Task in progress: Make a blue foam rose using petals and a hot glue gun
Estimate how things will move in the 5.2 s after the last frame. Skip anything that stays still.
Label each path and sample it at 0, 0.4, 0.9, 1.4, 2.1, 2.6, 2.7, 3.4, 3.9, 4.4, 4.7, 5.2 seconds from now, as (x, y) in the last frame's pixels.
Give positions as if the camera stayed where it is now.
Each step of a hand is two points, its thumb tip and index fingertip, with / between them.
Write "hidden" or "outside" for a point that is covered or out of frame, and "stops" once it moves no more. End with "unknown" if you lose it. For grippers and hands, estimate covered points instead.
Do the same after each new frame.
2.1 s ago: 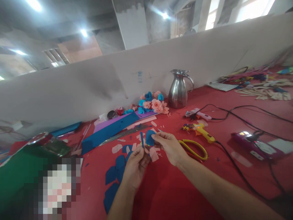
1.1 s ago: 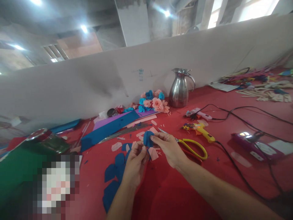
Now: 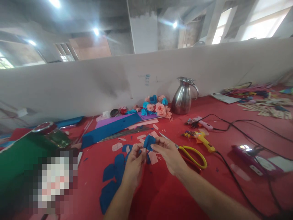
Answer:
thin stick with rolled blue foam bud: (146, 152) (148, 153) (149, 154) (147, 159) (147, 150) (147, 151) (147, 151) (148, 150) (148, 150) (147, 150) (148, 150) (144, 144)
blue foam petal: (149, 142) (152, 143) (153, 143) (152, 145) (149, 141) (149, 141) (149, 141) (150, 141) (150, 142) (149, 142) (150, 142) (143, 137)
right hand: (149, 144)/(150, 144) (149, 145)/(149, 143) (151, 144)/(150, 145) (150, 146)/(150, 147) (152, 143)/(153, 146) (152, 143)/(152, 146) (152, 143)/(151, 147) (151, 142)/(152, 144) (151, 143)/(152, 146) (151, 144)/(153, 146) (151, 144)/(152, 146) (143, 155)/(143, 153)

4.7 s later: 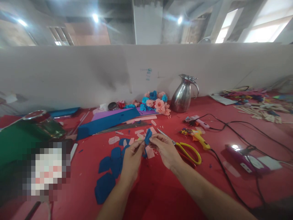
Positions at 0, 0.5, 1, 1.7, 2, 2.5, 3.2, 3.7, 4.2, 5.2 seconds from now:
thin stick with rolled blue foam bud: (146, 144) (142, 138) (140, 140) (139, 140) (139, 141) (138, 141) (138, 143) (142, 142) (141, 141) (139, 140)
blue foam petal: (148, 137) (142, 132) (137, 134) (136, 135) (135, 136) (134, 137) (137, 139) (142, 139) (141, 139) (138, 138)
left hand: (147, 142)/(148, 142) (143, 141)/(141, 140) (141, 142)/(139, 142) (141, 141)/(138, 141) (140, 142)/(137, 142) (139, 143)/(137, 145) (144, 147)/(140, 151) (144, 146)/(145, 145) (143, 145)/(144, 146) (142, 144)/(145, 141)
right hand: (149, 138)/(151, 141) (141, 149)/(141, 147) (142, 149)/(141, 149) (143, 149)/(138, 148) (142, 149)/(138, 149) (141, 151)/(137, 151) (138, 152)/(138, 155) (140, 149)/(138, 152) (140, 149)/(140, 154) (143, 149)/(136, 151)

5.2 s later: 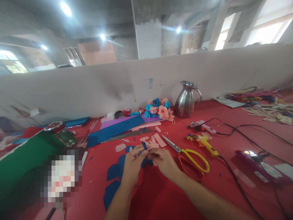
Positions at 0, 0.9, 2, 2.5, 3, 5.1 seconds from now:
thin stick with rolled blue foam bud: (145, 147) (130, 142) (150, 151) (151, 153) (150, 150) (105, 149)
left hand: (148, 151)/(150, 148) (135, 145)/(134, 145) (152, 155)/(153, 158) (153, 156)/(154, 159) (152, 153)/(150, 158) (118, 146)/(116, 147)
right hand: (149, 156)/(143, 158) (150, 151)/(151, 155) (151, 155)/(149, 152) (148, 155)/(148, 155) (154, 152)/(152, 147) (127, 162)/(127, 161)

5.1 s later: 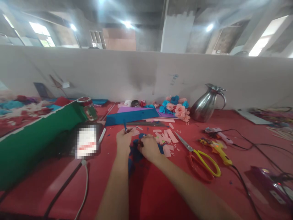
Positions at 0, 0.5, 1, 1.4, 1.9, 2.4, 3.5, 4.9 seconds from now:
thin stick with rolled blue foam bud: (125, 128) (125, 129) (126, 129) (136, 127) (142, 128) (152, 129) (153, 132) (144, 127)
blue foam petal: (141, 138) (142, 139) (140, 138) (146, 132) (152, 135) (158, 136) (159, 135) (155, 129)
left hand: (137, 129)/(134, 129) (135, 129)/(134, 130) (135, 129)/(134, 130) (145, 131)/(143, 131) (150, 133)/(149, 134) (160, 139)/(158, 135) (161, 137)/(158, 137) (155, 133)/(151, 136)
right hand: (140, 144)/(139, 145) (144, 142)/(141, 143) (144, 140)/(142, 140) (148, 134)/(148, 132) (158, 135)/(156, 136) (161, 136)/(161, 139) (163, 138)/(161, 138) (167, 133)/(165, 135)

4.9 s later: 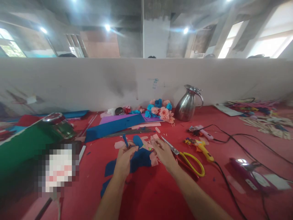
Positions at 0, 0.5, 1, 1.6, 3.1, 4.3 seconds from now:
thin stick with rolled blue foam bud: (126, 142) (131, 142) (127, 141) (155, 158) (157, 158) (146, 149)
blue foam petal: (138, 142) (144, 147) (140, 145) (162, 177) (160, 173) (154, 161)
yellow hot glue gun: (201, 147) (201, 147) (201, 147) hidden (183, 183) (201, 144)
left hand: (138, 146)/(134, 150) (145, 146)/(142, 146) (140, 144)/(136, 144) (159, 173)/(156, 170) (157, 174)/(155, 171) (151, 161)/(151, 159)
right hand: (151, 143)/(150, 145) (145, 150)/(148, 151) (156, 143)/(155, 146) unknown

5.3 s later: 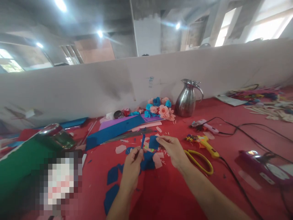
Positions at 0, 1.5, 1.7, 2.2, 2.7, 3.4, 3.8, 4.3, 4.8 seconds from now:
thin stick with rolled blue foam bud: (143, 142) (147, 148) (147, 149) (147, 149) (147, 149) (148, 152) (148, 153) (151, 152) (151, 153)
left hand: (143, 149)/(146, 151) (150, 152)/(148, 150) (149, 152)/(147, 149) (150, 152)/(148, 149) (149, 152)/(149, 150) (151, 153)/(149, 149) (150, 152)/(148, 151) (148, 153)/(149, 152) (150, 152)/(152, 155)
right hand: (156, 138)/(153, 140) (154, 139)/(151, 140) (154, 139)/(151, 142) (153, 140)/(152, 144) (152, 144)/(152, 145) (149, 147)/(150, 146) (150, 147)/(150, 145) (151, 145)/(153, 144) (151, 146)/(153, 146)

